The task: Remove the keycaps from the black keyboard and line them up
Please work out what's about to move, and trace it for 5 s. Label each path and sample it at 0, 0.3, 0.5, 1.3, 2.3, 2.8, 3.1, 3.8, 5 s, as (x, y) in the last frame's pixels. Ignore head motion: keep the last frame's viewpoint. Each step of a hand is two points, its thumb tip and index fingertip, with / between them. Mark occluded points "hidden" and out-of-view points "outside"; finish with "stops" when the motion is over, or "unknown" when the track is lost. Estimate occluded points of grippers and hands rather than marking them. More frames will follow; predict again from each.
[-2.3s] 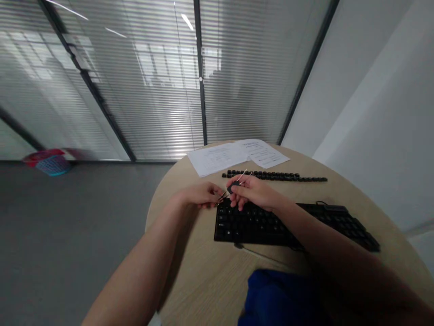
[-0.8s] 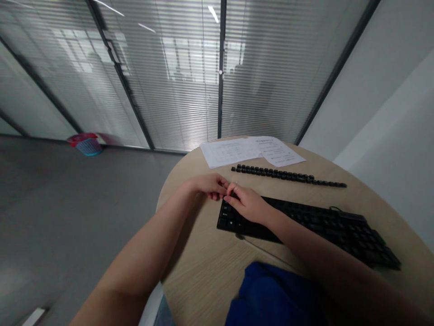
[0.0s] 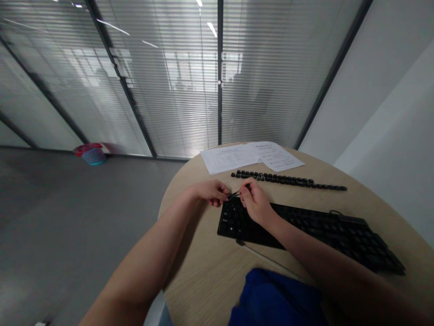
wire keycap puller: (243, 189) (245, 187) (245, 186) (246, 184) (263, 177) (260, 178) (259, 178) (259, 179) (254, 180)
wide black keycap: (229, 197) (233, 192) (235, 191) (232, 187) (238, 183) (236, 180) (235, 181) (233, 178) (232, 179)
left hand: (229, 202)/(228, 202) (229, 192)/(229, 191) (231, 188)/(231, 186) (229, 190)/(229, 187) (233, 183)/(234, 182) (232, 183)/(233, 181) (232, 183)/(232, 179) (229, 179)/(229, 177) (229, 180)/(228, 178)
right hand: (236, 192)/(237, 194) (240, 188)/(240, 190) (239, 187)/(240, 188) (241, 184)/(242, 185) (264, 170)/(261, 175) (261, 170)/(259, 176) (261, 170)/(259, 176) (261, 171)/(258, 176) (255, 174)/(252, 179)

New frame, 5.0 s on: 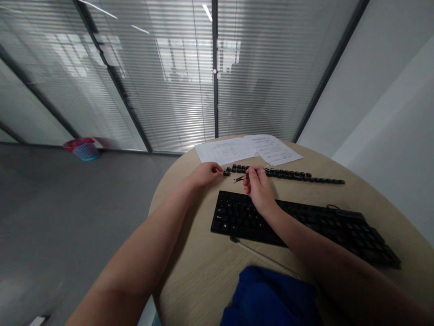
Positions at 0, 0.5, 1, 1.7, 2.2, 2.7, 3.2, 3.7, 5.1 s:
wire keycap puller: (249, 176) (236, 187) (232, 193) (237, 189) (233, 191) (233, 195) (242, 187) (250, 177) (249, 181)
small black keycap: hidden hidden hidden hidden hidden hidden (227, 201) (232, 180) (233, 182)
left hand: (223, 175)/(222, 173) (225, 202)/(226, 197) (224, 202)/(224, 196) (225, 202)/(223, 196) (224, 202)/(223, 196) (225, 202)/(224, 197) (226, 203)/(224, 196) (231, 180)/(231, 182) (232, 187)/(233, 188)
right hand: (249, 169)/(247, 174) (230, 187)/(232, 192) (226, 195)/(230, 198) (229, 189)/(234, 194) (226, 194)/(231, 198) (225, 199)/(229, 201) (236, 186)/(236, 190) (244, 180)/(239, 178) (237, 186)/(233, 181)

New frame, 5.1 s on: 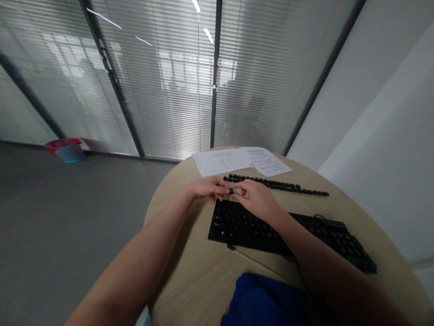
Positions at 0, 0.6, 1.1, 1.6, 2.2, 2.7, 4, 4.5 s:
wire keycap puller: (247, 190) hidden hidden hidden hidden hidden (248, 193) (242, 202)
left hand: (231, 195)/(231, 197) (221, 180)/(221, 183) (217, 191)/(218, 192) (218, 194)/(217, 195) (219, 193)/(216, 195) (220, 193)/(215, 195) (228, 198)/(221, 199) (226, 206)/(224, 202)
right hand: (236, 195)/(231, 190) (240, 192)/(240, 189) (233, 186)/(233, 185) (231, 185)/(231, 184) (230, 185)/(230, 183) (230, 184)/(230, 183) (248, 181)/(245, 191) (239, 194)/(240, 201)

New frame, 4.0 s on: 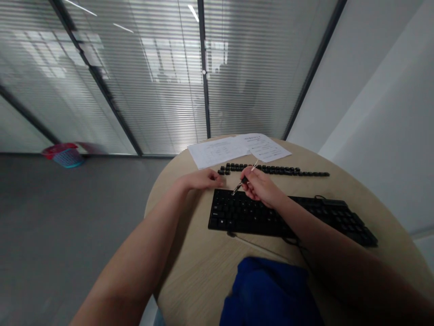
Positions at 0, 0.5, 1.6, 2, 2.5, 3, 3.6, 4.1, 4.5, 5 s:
wire keycap puller: (243, 181) (239, 190) (236, 190) (235, 190) (238, 189) (239, 190) (245, 183) (239, 188) (239, 185) (236, 182)
small black keycap: hidden hidden hidden hidden hidden hidden (230, 186) (228, 178) (226, 175) (225, 171)
left hand: (225, 187)/(218, 189) (223, 196)/(222, 192) (224, 196)/(222, 193) (225, 196)/(222, 193) (224, 195)/(222, 192) (224, 196)/(222, 192) (227, 183)/(223, 185) (230, 181)/(225, 184) (226, 177)/(222, 179) (226, 174)/(220, 175)
right hand: (242, 169)/(240, 179) (235, 182)/(237, 190) (231, 193)/(234, 199) (229, 194)/(233, 199) (232, 193)/(234, 198) (234, 195)/(235, 199) (240, 185)/(238, 187) (234, 190)/(233, 191) (235, 187)/(233, 188) (238, 186)/(233, 188)

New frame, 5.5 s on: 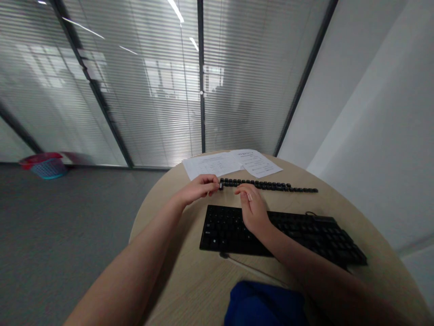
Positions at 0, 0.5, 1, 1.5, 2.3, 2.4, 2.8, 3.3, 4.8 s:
wire keycap puller: (244, 195) (238, 202) (238, 204) (242, 200) hidden hidden hidden hidden (242, 203)
small black keycap: (220, 186) (228, 198) (228, 199) (232, 199) (227, 189) stops
left hand: (220, 188)/(216, 191) (228, 200)/(223, 202) (229, 201)/(223, 205) (217, 205)/(207, 207) (217, 211)/(208, 210) (218, 210)/(207, 209) (221, 206)/(208, 208) (221, 205)/(208, 208) (220, 209)/(211, 208)
right hand: (243, 192)/(235, 196) (231, 201)/(229, 197) (230, 204)/(228, 200) (235, 201)/(234, 199) (228, 190)/(228, 187) (227, 190)/(228, 187) (228, 191)/(228, 188) (227, 190)/(228, 186) (235, 200)/(236, 207)

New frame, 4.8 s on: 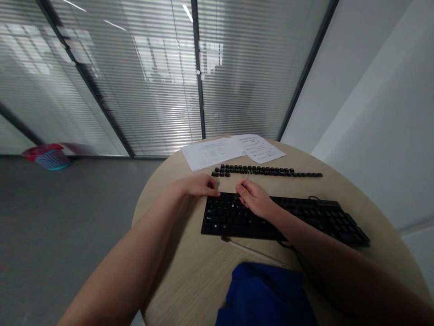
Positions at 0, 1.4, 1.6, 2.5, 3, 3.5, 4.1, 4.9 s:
small black keycap: hidden hidden hidden (229, 185) (226, 180) (223, 174) (232, 184) (240, 180)
left hand: (220, 196)/(212, 195) (220, 197)/(212, 196) (220, 197)/(212, 196) (224, 185)/(219, 187) (228, 183)/(222, 182) (223, 176)/(219, 177) (231, 188)/(228, 187) (222, 196)/(218, 195)
right hand: (235, 186)/(237, 193) (232, 198)/(234, 201) (233, 197)/(235, 201) (238, 189)/(236, 189) (233, 196)/(232, 197) (243, 182)/(242, 190) (235, 190)/(232, 184) (241, 181)/(240, 180)

